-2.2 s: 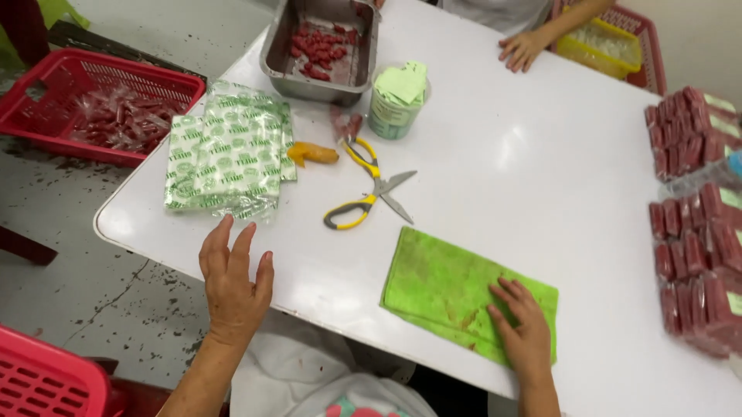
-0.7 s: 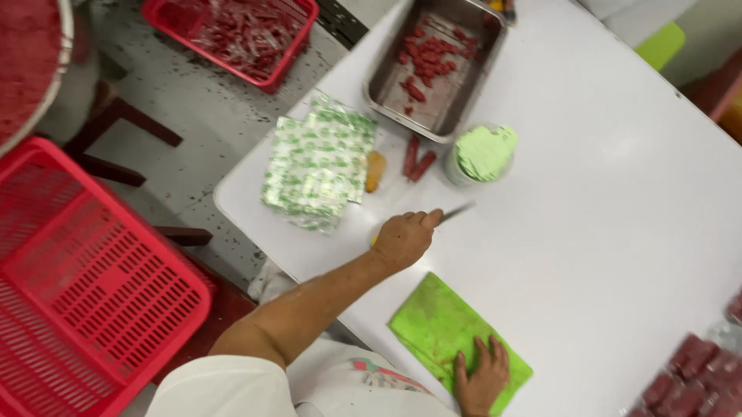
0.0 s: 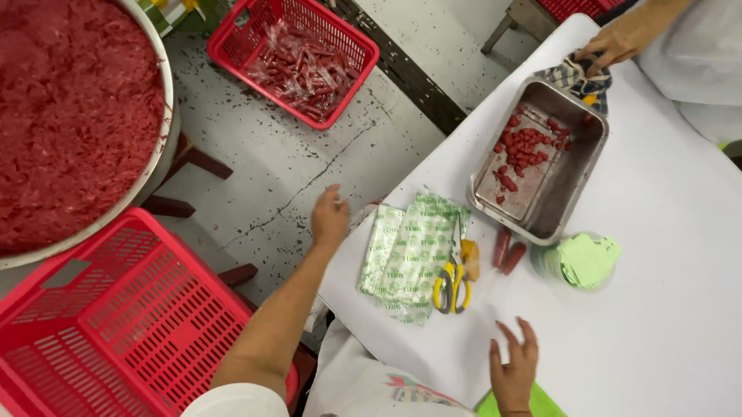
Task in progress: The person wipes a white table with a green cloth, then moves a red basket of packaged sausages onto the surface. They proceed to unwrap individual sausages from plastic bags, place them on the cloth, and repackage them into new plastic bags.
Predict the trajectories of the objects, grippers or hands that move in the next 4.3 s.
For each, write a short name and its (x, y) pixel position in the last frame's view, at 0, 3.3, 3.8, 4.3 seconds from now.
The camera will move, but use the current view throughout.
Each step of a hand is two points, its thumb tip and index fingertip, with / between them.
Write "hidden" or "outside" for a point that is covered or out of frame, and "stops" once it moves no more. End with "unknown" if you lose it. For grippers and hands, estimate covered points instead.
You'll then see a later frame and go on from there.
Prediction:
red plastic basket: (293, 58) (388, 156) (355, 99) (475, 126)
pile of plastic-wrapped sausages: (304, 70) (391, 156) (356, 82) (505, 116)
left hand: (347, 205)/(342, 188) (345, 190)/(346, 194) (297, 105)/(299, 109) (525, 266)/(496, 254)

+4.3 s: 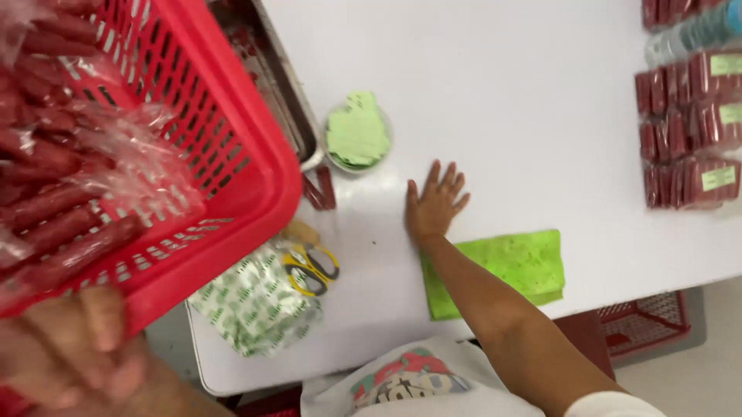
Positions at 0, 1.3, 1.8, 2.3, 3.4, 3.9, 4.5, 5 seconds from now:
red plastic basket: (122, 156) (250, 136) (207, 130) hidden hidden hidden hidden hidden
pile of plastic-wrapped sausages: (75, 151) (473, 100) (500, 186) stops
plastic cup of green labels: (356, 134) (356, 134) (356, 134) (356, 134) (378, 156) outside outside (642, 50)
left hand: (58, 399)/(55, 396) (653, 272)/(652, 247) outside unknown
right hand: (412, 184)/(439, 164) (500, 274)/(505, 244) (502, 275)/(502, 245) (503, 272)/(505, 242) (503, 277)/(505, 246) (504, 281)/(503, 246) (522, 285)/(514, 272) (523, 277)/(513, 266)

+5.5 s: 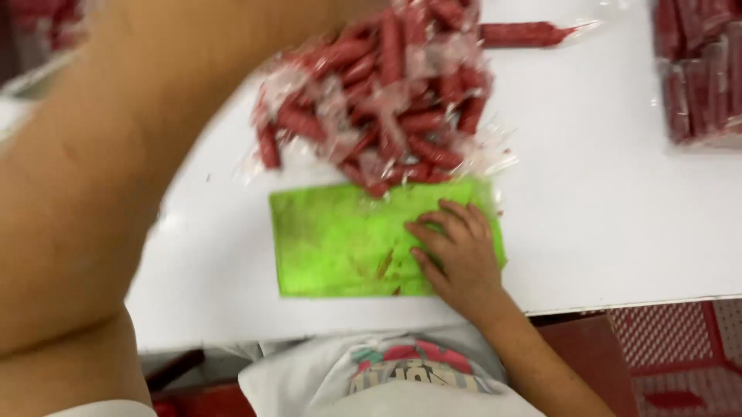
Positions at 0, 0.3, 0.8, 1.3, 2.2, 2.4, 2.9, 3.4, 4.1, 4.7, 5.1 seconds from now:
metal pan with meat scraps: (45, 23) (45, 23) (45, 23) (45, 23) (45, 23) hidden hidden hidden (64, 34) (72, 143) (72, 143)
red sausage in plastic wrap: (268, 145) (268, 145) (270, 128) (317, 280) (275, 299) (299, 309) (333, 297) (334, 300) (282, 312) (271, 350) (260, 387)
left hand: (384, 63)/outside (374, 306)/(364, 257) (299, 143)/(268, 141) (311, 289)/(325, 269) (270, 315)/(280, 294) (312, 310)/(317, 300) (342, 304)/(328, 314) (343, 309)/(345, 230) (159, 25)/(124, 20) (259, 299)/(342, 190) (302, 408)/(321, 335)
right hand: (413, 251)/(409, 228) (416, 274)/(405, 243) (422, 290)/(415, 266) (343, 236)/(303, 204) (301, 291)/(266, 277) (314, 320)/(305, 304) (374, 267)/(373, 275) (350, 279)/(349, 268) (320, 284)/(314, 288) (317, 262)/(318, 266) (293, 330)/(321, 342)

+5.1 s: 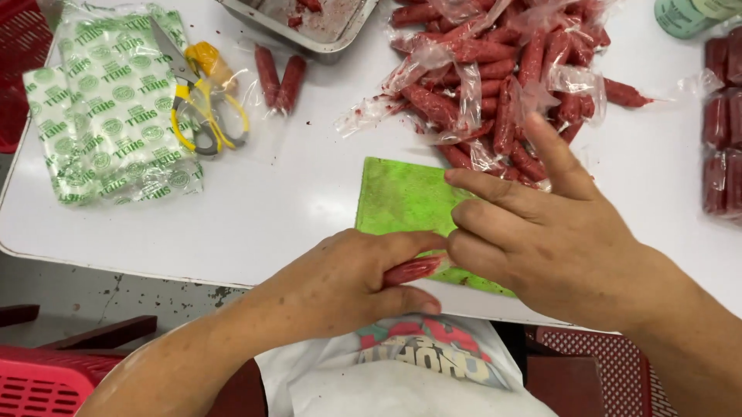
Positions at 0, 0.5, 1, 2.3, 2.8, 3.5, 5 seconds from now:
red sausage in plastic wrap: (408, 272) (334, 286) (240, 243) (384, 243) (429, 235) (473, 227) hidden
left hand: (433, 307)/(445, 253) (341, 327)/(375, 273) (251, 270)/(280, 214) (416, 232)/(446, 238) (434, 284)/(433, 283) (472, 214)/(454, 218) (657, 91)/(668, 49)
right hand: (472, 218)/(478, 242) (460, 165)/(470, 181) outside (505, 238)/(504, 248) (491, 311)/(478, 316) (481, 237)/(476, 238) (612, 166)/(615, 157)

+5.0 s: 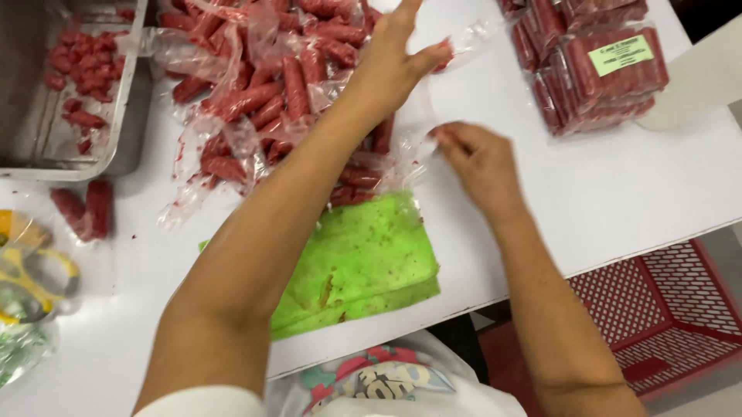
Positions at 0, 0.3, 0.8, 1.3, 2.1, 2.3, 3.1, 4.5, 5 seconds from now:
red sausage in plastic wrap: (434, 56) (444, 58) (366, 230) (196, 332) (321, 368) (299, 292) (321, 314) (486, 102) (486, 102)
red sausage in plastic wrap: hidden hidden (360, 171) (360, 171) (360, 171) (360, 171) (360, 171) (360, 179) (312, 290)
left hand: (436, 60)/(425, 19) (432, 66)/(430, 66) (365, 171)/(392, 190) (201, 357)/(290, 320) (334, 354)/(344, 375) (337, 309)/(350, 321) (340, 345)/(307, 312) (365, 186)/(360, 166) (315, 272)/(322, 260)
right hand: (431, 147)/(432, 137) (480, 121)/(467, 110) (371, 216)/(365, 219) (337, 307)/(338, 315) (345, 325)/(341, 331) (323, 279)/(321, 276) (325, 330)/(315, 326) (410, 279)/(387, 272) (325, 293)/(320, 211)

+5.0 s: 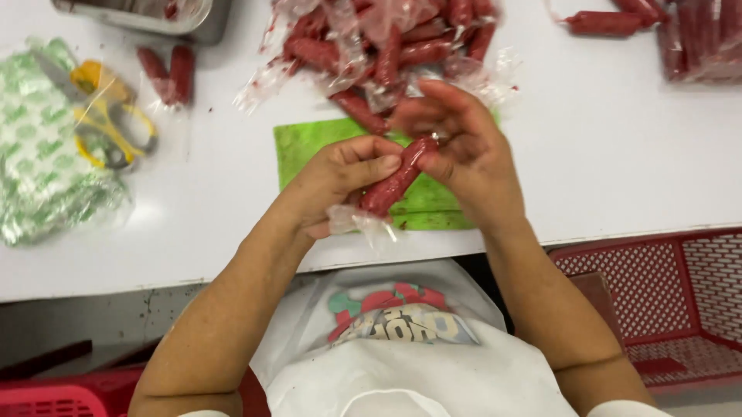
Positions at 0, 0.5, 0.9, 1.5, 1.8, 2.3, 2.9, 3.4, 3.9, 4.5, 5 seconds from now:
red sausage in plastic wrap: (397, 177) (393, 180) (386, 185) (379, 204) (380, 218) (354, 199) (329, 180) (383, 196) (390, 187) (464, 130) (588, 44)
red sausage in plastic wrap: hidden hidden hidden hidden hidden (427, 113) (427, 113) (427, 113) (427, 113) (427, 113) (433, 86)
left hand: (398, 165)/(403, 158) (381, 167)/(391, 161) (391, 129)/(402, 111) (370, 106)/(413, 145) (342, 245)/(371, 202) (369, 291)/(369, 294) (377, 194)/(388, 203) (381, 204)/(369, 188) (375, 220)/(338, 180) (440, 54)/(440, 51) (446, 109)/(444, 90)
right hand: (425, 169)/(432, 88) (388, 165)/(398, 113) (387, 163)/(389, 151) (390, 190)/(373, 201) (392, 197)/(371, 187) (389, 294)/(385, 296) (365, 169)/(363, 163) (391, 210)/(385, 210) (359, 194)/(365, 174) (471, 110)/(459, 121) (462, 198)/(453, 180)

